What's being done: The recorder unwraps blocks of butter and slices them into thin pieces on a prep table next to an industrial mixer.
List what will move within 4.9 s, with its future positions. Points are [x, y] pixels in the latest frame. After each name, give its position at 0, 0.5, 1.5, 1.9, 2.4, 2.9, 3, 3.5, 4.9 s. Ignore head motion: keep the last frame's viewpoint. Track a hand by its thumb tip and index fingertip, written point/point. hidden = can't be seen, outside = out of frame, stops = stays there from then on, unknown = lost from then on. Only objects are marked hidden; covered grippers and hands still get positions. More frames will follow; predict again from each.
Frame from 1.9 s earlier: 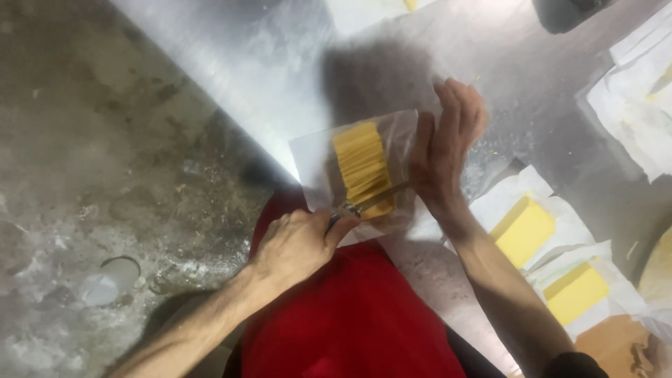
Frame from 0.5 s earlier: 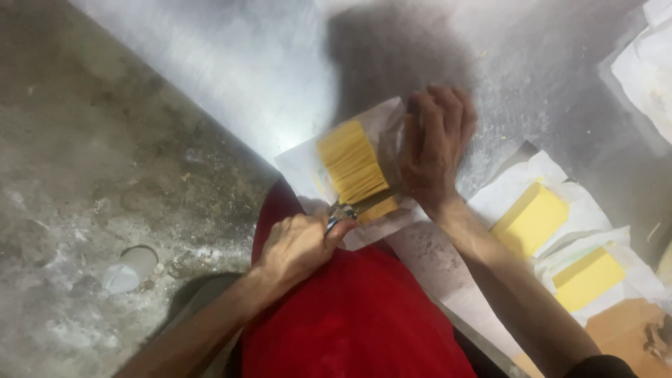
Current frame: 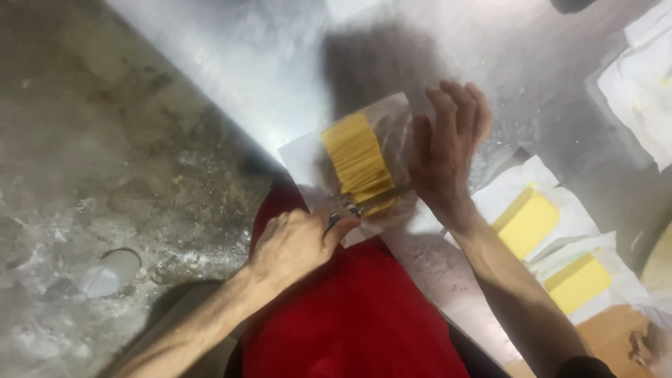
knife with blue and white handle: [366, 205] [368, 206] [366, 221] [365, 214] [366, 196] [371, 210] [370, 202] [380, 200] [368, 204]
left hand: [348, 221]/[321, 240] [353, 222]/[337, 224] [347, 240]/[329, 251] [351, 239]/[331, 250] [351, 217]/[334, 229] [355, 231]/[337, 221] [356, 229]/[339, 218] [358, 221]/[343, 247] [355, 224]/[340, 219]
right hand: [426, 110]/[426, 89] [417, 113]/[415, 94] [405, 118]/[398, 98] [407, 107]/[399, 86] [419, 103]/[418, 74] [425, 101]/[426, 68] [424, 101]/[427, 68] [439, 103]/[439, 75] [416, 93]/[412, 68]

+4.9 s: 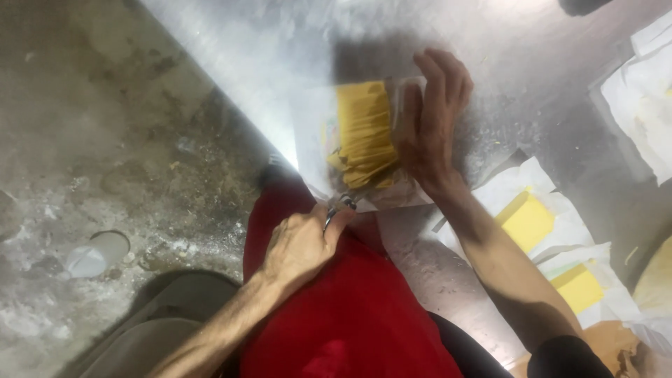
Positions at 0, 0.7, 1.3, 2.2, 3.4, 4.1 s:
knife with blue and white handle: [360, 193] [371, 201] [377, 198] [384, 194] [375, 188] [366, 176]
left hand: [345, 213]/[330, 209] [354, 221]/[340, 225] [356, 221]/[342, 228] [362, 216]/[346, 228] [352, 212]/[339, 228] [352, 204]/[338, 218]
right hand: [418, 85]/[416, 58] [437, 92]/[437, 64] [441, 91]/[440, 63] [442, 89]/[442, 67] [418, 94]/[417, 76] [401, 67]/[398, 44]

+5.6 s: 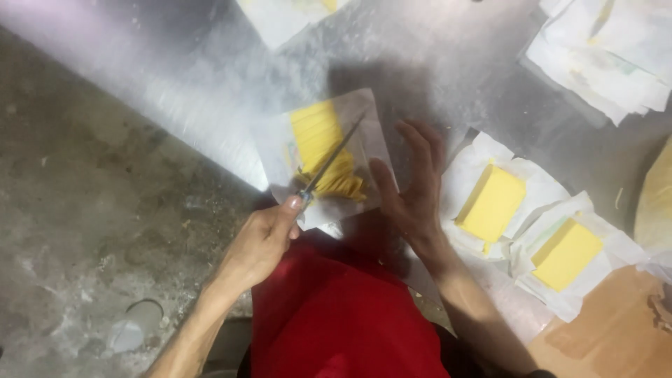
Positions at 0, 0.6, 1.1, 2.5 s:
knife with blue and white handle: [321, 172] [292, 99] [347, 75] [415, 234]
butter block on white wrapper: [323, 151] [345, 176] [302, 164] [327, 274]
left hand: [295, 198]/[291, 240] [249, 126]/[251, 113] [309, 103]/[306, 99] [360, 250]/[361, 243]
right hand: [378, 159]/[403, 124] [364, 240]/[396, 234] [302, 202]/[315, 208] [319, 350]/[316, 348]

